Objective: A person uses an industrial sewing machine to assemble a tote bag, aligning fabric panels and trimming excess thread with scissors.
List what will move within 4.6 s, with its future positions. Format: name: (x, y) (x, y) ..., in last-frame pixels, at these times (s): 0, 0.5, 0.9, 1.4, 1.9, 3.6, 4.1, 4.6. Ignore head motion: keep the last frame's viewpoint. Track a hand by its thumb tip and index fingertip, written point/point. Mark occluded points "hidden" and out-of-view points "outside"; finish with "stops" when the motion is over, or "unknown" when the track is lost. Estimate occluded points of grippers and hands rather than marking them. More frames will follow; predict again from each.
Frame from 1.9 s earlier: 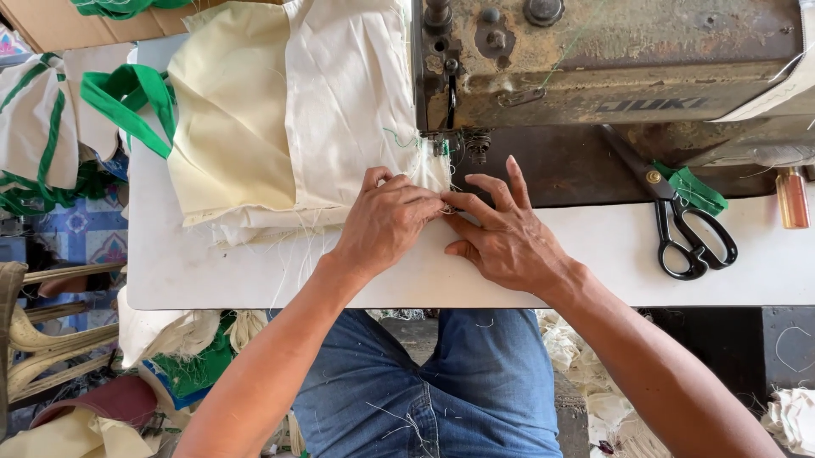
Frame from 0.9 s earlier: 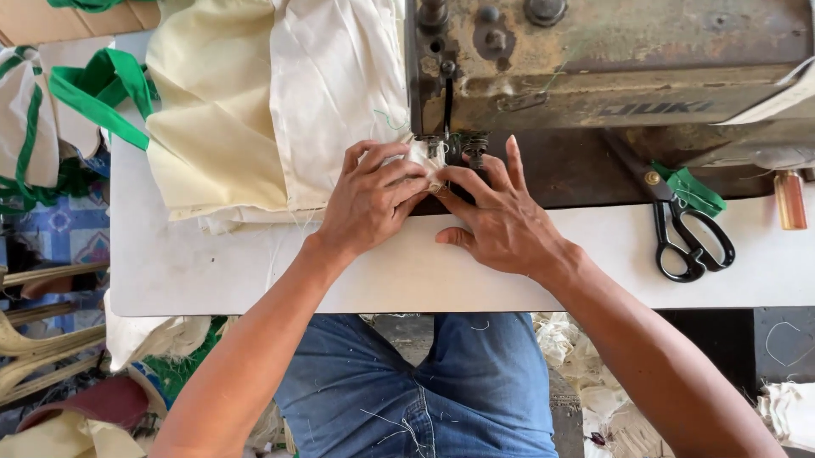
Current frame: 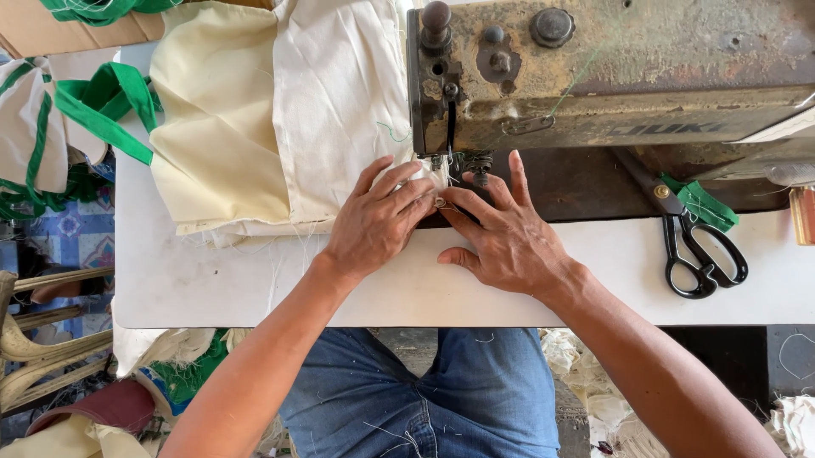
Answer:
cream and white tote bag: (283, 125) (275, 114) (276, 109) (279, 116) (271, 116) hidden hidden hidden
left hand: (433, 202)/(433, 193) (431, 175)/(432, 169) (434, 176)/(434, 168) (429, 181)/(429, 169) (382, 142)/(377, 114) unknown
right hand: (435, 261)/(447, 210) (435, 236)/(446, 178) (433, 236)/(444, 177) (437, 225)/(455, 178) (448, 241)/(460, 199) (532, 411)/(581, 414) outside outside

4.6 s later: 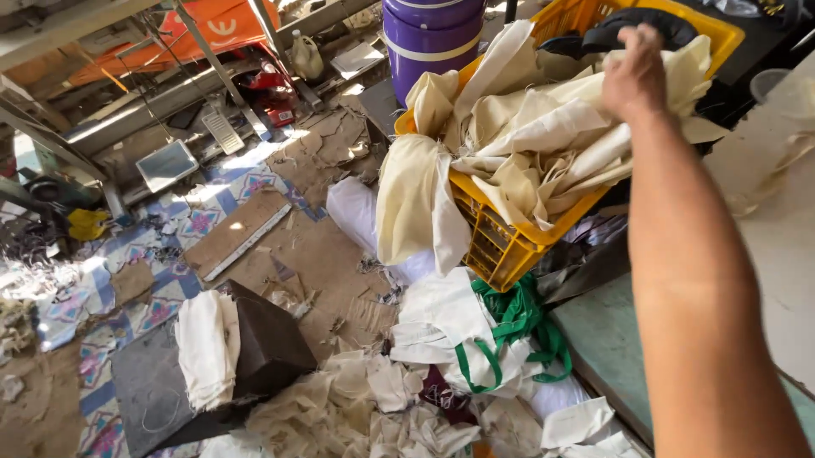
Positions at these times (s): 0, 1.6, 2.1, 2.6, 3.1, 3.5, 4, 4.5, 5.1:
black zippered shoulder pouch: (637, 31) hidden outside outside outside outside outside outside outside

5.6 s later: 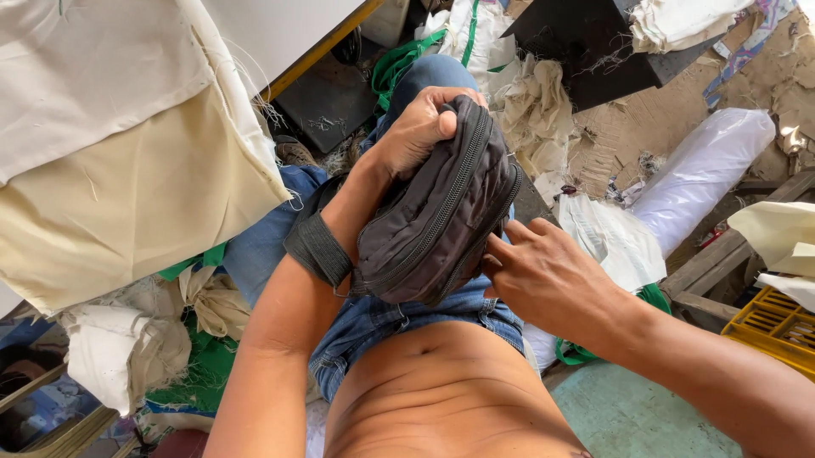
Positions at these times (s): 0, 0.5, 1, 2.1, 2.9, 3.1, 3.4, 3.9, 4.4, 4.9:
black zippered shoulder pouch: (437, 210) (422, 200) (421, 221) hidden hidden (800, 169) (628, 226) (597, 174) (636, 199) (671, 299)
small folded red banknote: hidden (493, 240) (544, 153) hidden hidden hidden hidden hidden hidden hidden
left hand: (453, 126)/(462, 131) (418, 109)/(453, 120) (421, 105)/(476, 125) outside unknown
right hand: (488, 294)/(493, 271) (504, 257)/(514, 244) (559, 132)/(559, 131) unknown

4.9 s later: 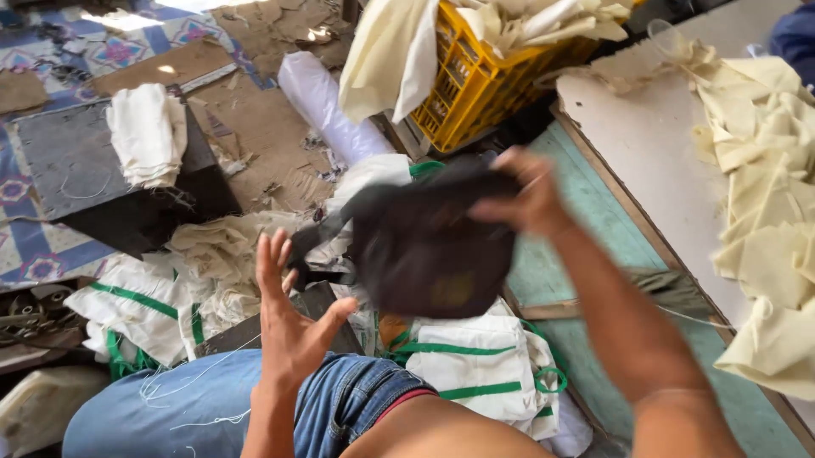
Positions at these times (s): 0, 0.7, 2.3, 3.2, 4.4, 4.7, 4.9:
left hand: (352, 306)/(272, 241) (365, 355)/(313, 324) outside outside outside outside outside
right hand: (491, 210)/(503, 173) (637, 121)/(635, 121) (324, 278)/(306, 256) outside outside outside outside

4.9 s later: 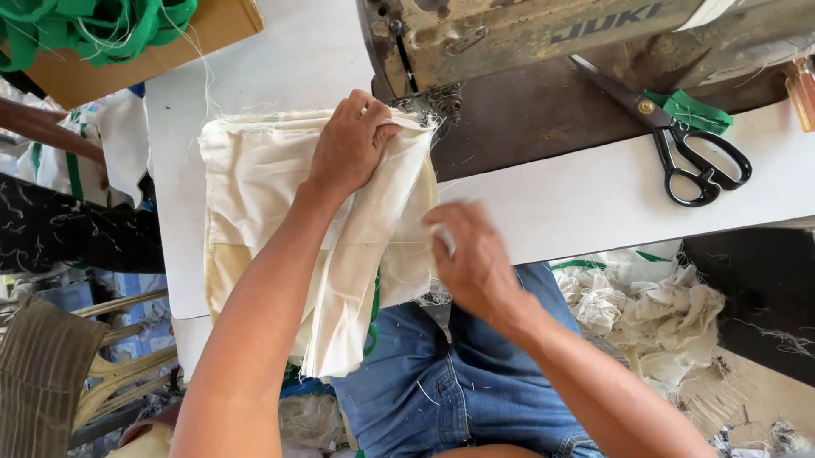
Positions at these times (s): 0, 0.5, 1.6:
right hand: (432, 234)/(417, 221) (431, 197)/(425, 173) (434, 195)/(427, 215)

